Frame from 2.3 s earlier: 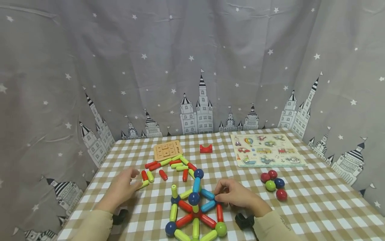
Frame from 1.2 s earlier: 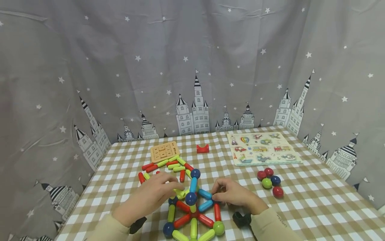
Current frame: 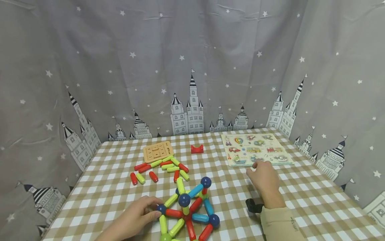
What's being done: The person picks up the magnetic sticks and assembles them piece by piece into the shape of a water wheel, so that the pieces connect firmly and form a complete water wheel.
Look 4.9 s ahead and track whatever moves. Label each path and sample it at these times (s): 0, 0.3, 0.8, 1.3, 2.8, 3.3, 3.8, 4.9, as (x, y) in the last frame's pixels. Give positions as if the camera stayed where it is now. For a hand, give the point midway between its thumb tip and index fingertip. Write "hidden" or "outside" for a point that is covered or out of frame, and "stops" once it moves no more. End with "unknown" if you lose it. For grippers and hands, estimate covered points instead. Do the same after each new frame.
lime green magnetic stick: (180, 186) (181, 186) (182, 186) (182, 186) (184, 186) (201, 189) stops
red magnetic ball: hidden hidden (215, 164) (178, 167) (180, 174) (209, 180) stops
red magnetic stick: (153, 177) (153, 177) (153, 177) (153, 177) (153, 177) (153, 177) (153, 178) (183, 183)
left hand: (157, 208) (157, 207) (158, 206) (157, 206) (163, 216) (157, 208) (147, 181) (178, 184)
right hand: (241, 169) (246, 176) (209, 161) (170, 172) (199, 181) (204, 193) (200, 196) (199, 194)

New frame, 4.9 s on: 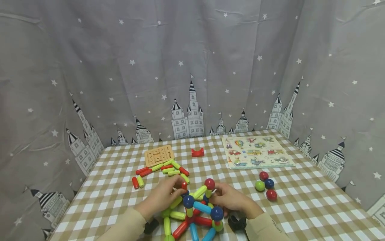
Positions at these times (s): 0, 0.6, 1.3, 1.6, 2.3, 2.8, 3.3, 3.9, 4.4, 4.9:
lime green magnetic stick: (200, 191) (199, 191) (200, 191) (200, 191) (200, 191) (200, 192) (200, 192) (200, 192) (202, 199) (199, 203)
red magnetic ball: (209, 183) (209, 183) (210, 184) (210, 184) (209, 184) (209, 184) (209, 184) (209, 184) (216, 198) (214, 207)
red magnetic stick: (184, 186) (184, 186) (184, 187) (184, 186) (183, 186) (184, 186) hidden hidden (197, 183) (203, 189)
lime green magnetic stick: (140, 181) (140, 181) (148, 190) (150, 186) (163, 182) (179, 189) (184, 191) (186, 189) (193, 188) (195, 190)
left hand: (179, 187) (155, 185) (144, 189) (150, 188) (160, 184) (171, 182) (178, 183) (164, 217) (154, 219) (155, 208)
right hand: (200, 197) (200, 196) (200, 198) (200, 197) (199, 197) (199, 197) (199, 197) (199, 197) (207, 211) (251, 180)

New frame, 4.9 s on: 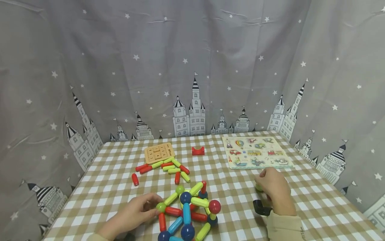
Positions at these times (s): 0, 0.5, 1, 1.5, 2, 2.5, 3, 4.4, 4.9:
red magnetic ball: (214, 206) (215, 206) (215, 206) (215, 206) (214, 207) (213, 213) stops
lime green magnetic ball: (259, 187) (250, 182) (217, 171) (204, 178) (204, 180) (207, 183) stops
red magnetic stick: (177, 178) (177, 178) (177, 178) (177, 178) (177, 178) (177, 178) (178, 174) (185, 183) (185, 183)
left hand: (156, 206) (156, 205) (157, 205) (156, 205) (158, 228) (160, 197) (171, 181) unknown
right hand: (251, 180) (243, 185) (211, 172) (197, 175) (199, 189) (199, 195) stops

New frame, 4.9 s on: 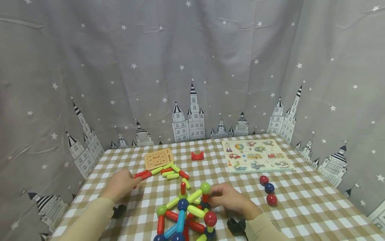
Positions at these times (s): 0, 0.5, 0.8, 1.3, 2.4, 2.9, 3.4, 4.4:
lime green magnetic stick: (196, 212) (197, 211) (197, 211) (197, 211) (181, 221) (177, 221) stops
red magnetic ball: (210, 219) (211, 218) (211, 218) (211, 218) (179, 240) (169, 238) stops
red magnetic stick: (205, 198) (206, 198) (206, 198) (206, 198) (209, 229) (204, 240) stops
lime green magnetic stick: (194, 196) (195, 196) (195, 196) (195, 196) (196, 211) (194, 216) stops
lime green magnetic ball: (205, 188) (206, 189) (206, 188) (205, 188) (210, 218) (206, 229) stops
red magnetic stick: (183, 188) (182, 184) hidden hidden (205, 199) (211, 206) stops
red magnetic stick: hidden (181, 192) (183, 191) (183, 191) (194, 197) (198, 202) stops
red magnetic ball: (271, 199) (271, 199) (271, 199) (271, 199) (271, 199) (271, 199) (257, 194) (209, 196)
left hand: (133, 183) (178, 189) (180, 190) (156, 231) (153, 231) (150, 223) (151, 223) (151, 213)
right hand: (199, 198) (199, 199) (199, 199) (199, 200) (200, 200) (246, 182) (245, 193) (203, 195)

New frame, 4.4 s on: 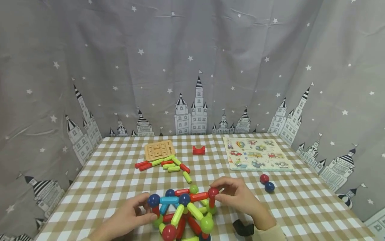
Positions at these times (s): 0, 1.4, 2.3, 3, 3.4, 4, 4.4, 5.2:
magnetic stick and ball water wheel: (185, 214) (184, 214) (184, 214) (182, 205) (183, 206) (184, 209) stops
lime green magnetic stick: (177, 215) (177, 215) (177, 215) (174, 203) (175, 203) (176, 207) stops
red magnetic ball: (170, 232) (169, 232) (169, 232) (165, 218) (165, 218) (166, 223) stops
red magnetic stick: (205, 235) (205, 235) (204, 235) (200, 223) (200, 224) (202, 229) stops
lime green magnetic stick: (195, 212) (195, 211) (194, 211) (191, 200) (191, 201) (193, 206) stops
lime green magnetic ball: (207, 224) (206, 224) (206, 224) (201, 213) (201, 214) (202, 219) stops
red magnetic stick: (199, 196) (198, 197) (199, 196) (196, 188) (196, 189) (198, 192) stops
left hand: (152, 205) (151, 196) (152, 221) (155, 206) (155, 205) (156, 209) stops
right hand: (206, 190) (195, 193) (203, 208) (195, 200) (196, 200) unknown

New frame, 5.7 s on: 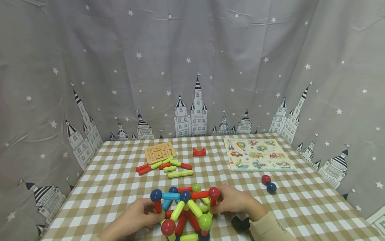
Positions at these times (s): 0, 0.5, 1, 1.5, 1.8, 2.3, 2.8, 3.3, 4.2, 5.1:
magnetic stick and ball water wheel: (186, 212) (186, 212) (186, 212) (186, 211) (185, 212) (185, 212) (186, 212) (185, 202) (186, 184) (185, 196)
lime green magnetic stick: (177, 210) (177, 210) (177, 210) (177, 210) (177, 210) (177, 210) (177, 210) (178, 203) (179, 187) (176, 193)
red magnetic ball: (168, 227) (168, 227) (168, 226) (168, 227) (168, 227) (167, 227) (168, 226) (168, 219) (171, 200) (167, 205)
lime green magnetic stick: (194, 208) (194, 208) (194, 208) (194, 209) (194, 209) (194, 209) (194, 208) (194, 202) (194, 186) (192, 192)
lime green magnetic ball: (205, 222) (205, 222) (205, 222) (205, 223) (204, 223) (205, 223) (205, 222) (203, 215) (202, 199) (200, 203)
red magnetic stick: (200, 195) (199, 194) (200, 194) (200, 196) (200, 195) (200, 195) (200, 194) (200, 188) (199, 173) (198, 181)
red magnetic ball: (214, 193) (213, 192) (213, 191) (214, 195) (214, 194) (214, 194) (214, 193) (213, 186) (212, 173) (211, 180)
left hand: (157, 213) (157, 214) (158, 212) (159, 212) (159, 211) (159, 214) (159, 213) (161, 200) (163, 177) (163, 190)
right hand: (203, 206) (199, 205) (200, 206) (202, 206) (201, 206) (195, 206) (195, 205) (195, 195) (196, 175) (194, 190)

